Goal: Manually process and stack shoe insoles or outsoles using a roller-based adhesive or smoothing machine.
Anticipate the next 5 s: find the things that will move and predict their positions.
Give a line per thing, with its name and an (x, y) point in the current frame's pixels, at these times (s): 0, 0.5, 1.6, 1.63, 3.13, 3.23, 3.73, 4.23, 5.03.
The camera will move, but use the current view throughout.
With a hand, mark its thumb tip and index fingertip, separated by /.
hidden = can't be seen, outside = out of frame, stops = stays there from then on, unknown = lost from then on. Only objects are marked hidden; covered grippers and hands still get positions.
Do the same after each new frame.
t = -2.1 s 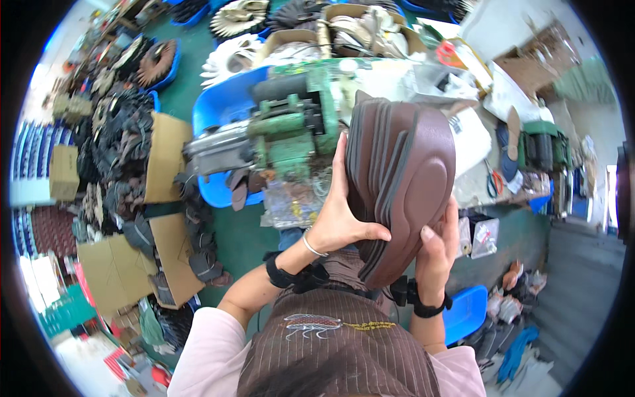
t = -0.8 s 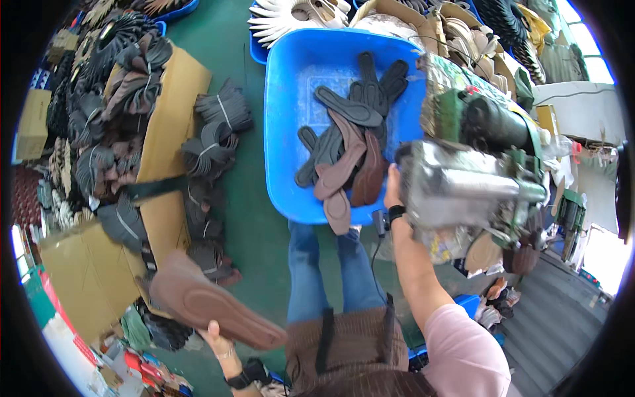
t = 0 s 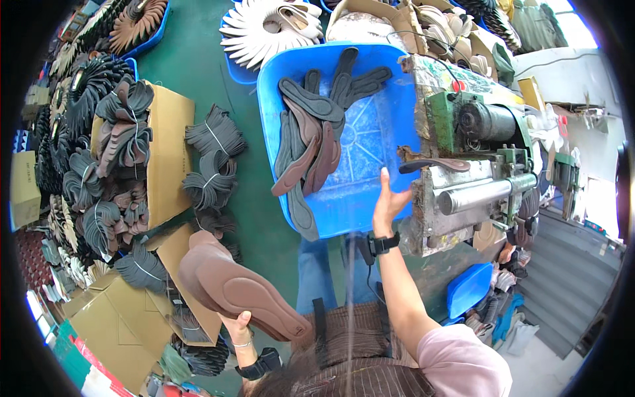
stack of brown insoles: (241, 291) (240, 296) (346, 299) (340, 297) (384, 292) (389, 293) (435, 296) (404, 286) (402, 295)
blue plastic tub of insoles: (337, 139) (359, 141) stops
pair of brown insoles: (310, 154) (310, 156) (478, 281) (470, 276) (483, 239) (488, 231) (510, 206) hidden hidden
brown insole: hidden hidden hidden hidden hidden hidden hidden (473, 279) (470, 230)
left hand: (244, 313)/(221, 288) (251, 320)/(215, 291) (358, 318)/(301, 278) (347, 318)/(294, 278) (391, 308)/(365, 268) (400, 308)/(366, 268) (450, 325)/(380, 272) (422, 296)/(385, 269) (416, 307)/(393, 276)
right hand: (383, 169)/(412, 172) (327, 135)/(357, 134) (469, 284)/(485, 260) (465, 279)/(478, 257) (473, 239)/(475, 222) (475, 240)/(477, 222) (438, 317)/(462, 270) (475, 288)/(497, 250) (481, 222)/(473, 216)

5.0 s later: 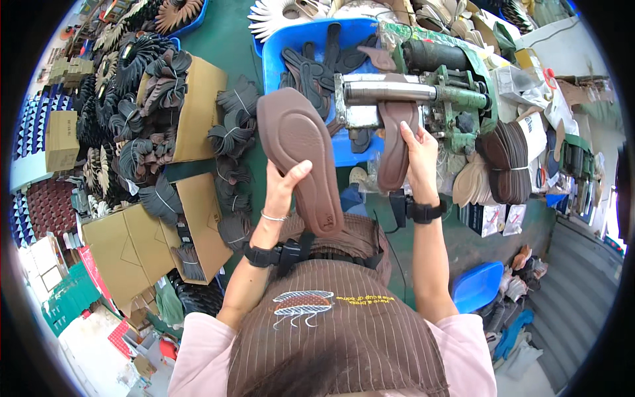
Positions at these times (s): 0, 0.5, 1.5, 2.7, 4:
stack of brown insoles: (301, 157) (340, 157) (311, 159) (315, 156) (324, 158)
brown insole: hidden (357, 152) (389, 98) hidden hidden
left hand: (306, 164)/(299, 144) (330, 171)/(299, 131) (312, 173)/(317, 146) (319, 176)/(323, 148) (330, 177)/(330, 150)
right hand: (405, 123)/(400, 122) (351, 179)/(370, 149) (363, 155)/(367, 142) (397, 158)/(399, 150) (396, 123)/(388, 125)

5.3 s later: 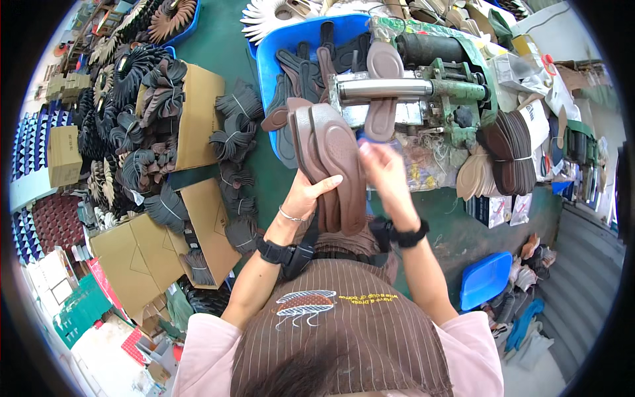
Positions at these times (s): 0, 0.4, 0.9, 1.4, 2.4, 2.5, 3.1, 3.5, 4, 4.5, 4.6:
stack of brown insoles: (329, 164) (332, 165) (328, 155) (323, 155) (514, 165) (514, 164) (525, 156) (507, 173) (337, 165) hidden hidden
brown insole: hidden (380, 107) (377, 76) (377, 76) hidden hidden hidden hidden hidden hidden hidden
dark brown insole: hidden hidden hidden hidden hidden hidden (565, 133) (561, 179) (387, 85) hidden hidden
dark brown insole: hidden hidden hidden hidden hidden hidden hidden hidden hidden (588, 199) (578, 164)
left hand: (339, 175)/(335, 147) (344, 185)/(343, 152) (334, 168)/(332, 146) (316, 154)/(326, 147) (519, 155)/(521, 166) (518, 149)/(520, 159) (527, 160)/(524, 153) (484, 188)/(506, 165) (349, 197)/(351, 182) (524, 192)/(528, 186) (537, 165)/(538, 159)
right hand: (362, 148)/(362, 154) (371, 143)/(367, 142) (369, 156)/(367, 162) (358, 168)/(359, 167) (523, 145)/(521, 146) (519, 142)/(517, 144) (562, 156)/(562, 154) (553, 196)/(550, 191) (393, 158)/(384, 156) (570, 206)/(573, 201) (562, 176)/(564, 172)

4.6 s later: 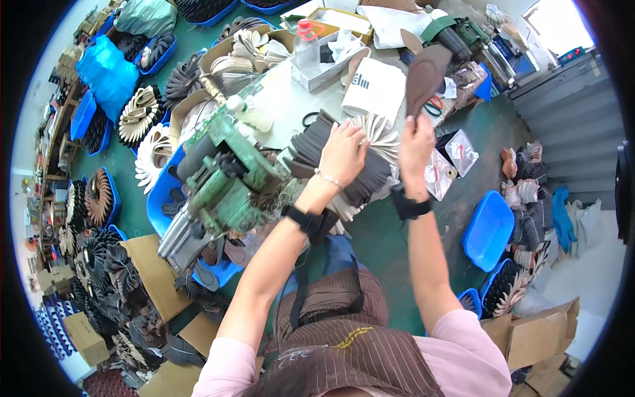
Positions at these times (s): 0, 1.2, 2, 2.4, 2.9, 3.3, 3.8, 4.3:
dark brown insole: (425, 81) (342, 141) hidden hidden hidden hidden hidden hidden
tied bundle of dark grey and brown insoles: (337, 159) (320, 179) (251, 286) (285, 396) (296, 396) (264, 388) (260, 378) (289, 378)
left hand: (364, 147)/(362, 139) (329, 175)/(293, 178) (297, 350)/(224, 367) outside outside outside (252, 395)/(266, 394) (273, 389)/outside
right hand: (412, 121)/(415, 110) (343, 159)/(345, 151) (315, 346)/(296, 333) outside outside outside (226, 393)/(225, 394) (234, 352)/(233, 350)

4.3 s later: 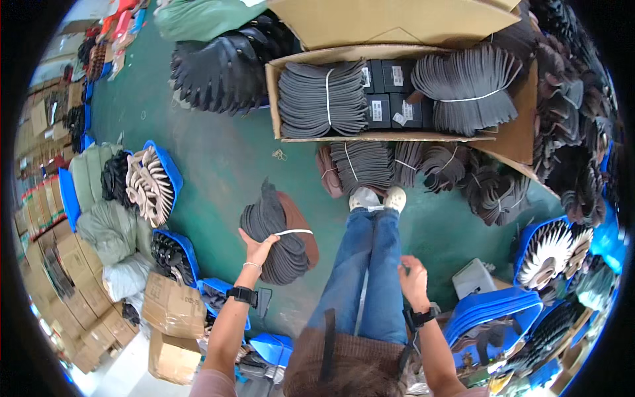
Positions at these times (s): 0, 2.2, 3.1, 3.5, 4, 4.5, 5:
tied bundle of dark grey and brown insoles: (279, 234) (298, 157) stops
tied bundle of grey insoles: (322, 98) (226, 142) hidden hidden hidden hidden hidden
tied bundle of grey and brown insoles: (355, 167) (355, 167) (356, 172) (357, 166) (370, 190) (386, 233) (380, 225)
left hand: (279, 236)/(239, 227) (223, 188)/(207, 173) (296, 198)/(281, 181) (320, 201)/(309, 185) (330, 175)/(329, 185) (391, 218)/(383, 210) (386, 197)/(385, 202)
right hand: (400, 267)/(403, 261) (379, 260)/(380, 256) (344, 178)/(352, 173) (355, 170)/(354, 168) (400, 206)/(402, 220) (416, 249)/(416, 255) (411, 242)/(410, 249)

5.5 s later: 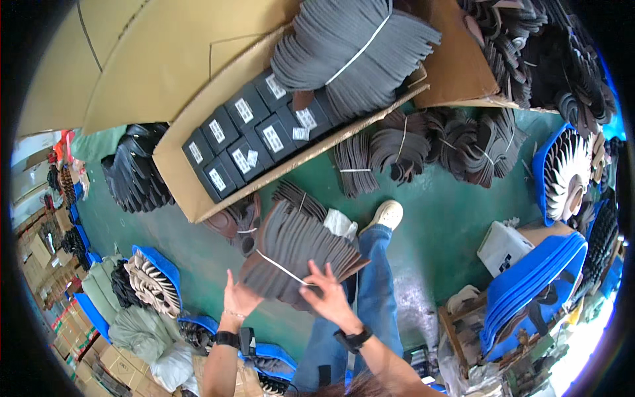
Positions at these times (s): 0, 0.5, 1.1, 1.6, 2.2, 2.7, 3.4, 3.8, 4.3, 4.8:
tied bundle of grey and brown insoles: (298, 256) (292, 215) stops
large tied bundle of grey and brown insoles: (352, 52) (352, 52) (353, 49) (358, 28) (340, 11) (243, 125) (467, 63) (467, 63) (467, 63) hidden
left hand: (229, 269)/(259, 268) (248, 220)/(241, 205) (296, 68)/(295, 78) (281, 84)/(231, 69) (238, 109)/(183, 82) (209, 177)/(181, 151) (434, 235)/(421, 202) (510, 105)/(455, 40) outside outside
right hand: (303, 290)/(305, 283) (357, 250)/(356, 232) (350, 20)/outside (417, 37)/(433, 7) (415, 78)/(432, 47) (350, 201)/(352, 188) (460, 228)/(456, 218) (499, 229)/(497, 221) (495, 230)/(491, 223) (491, 217)/(487, 209)

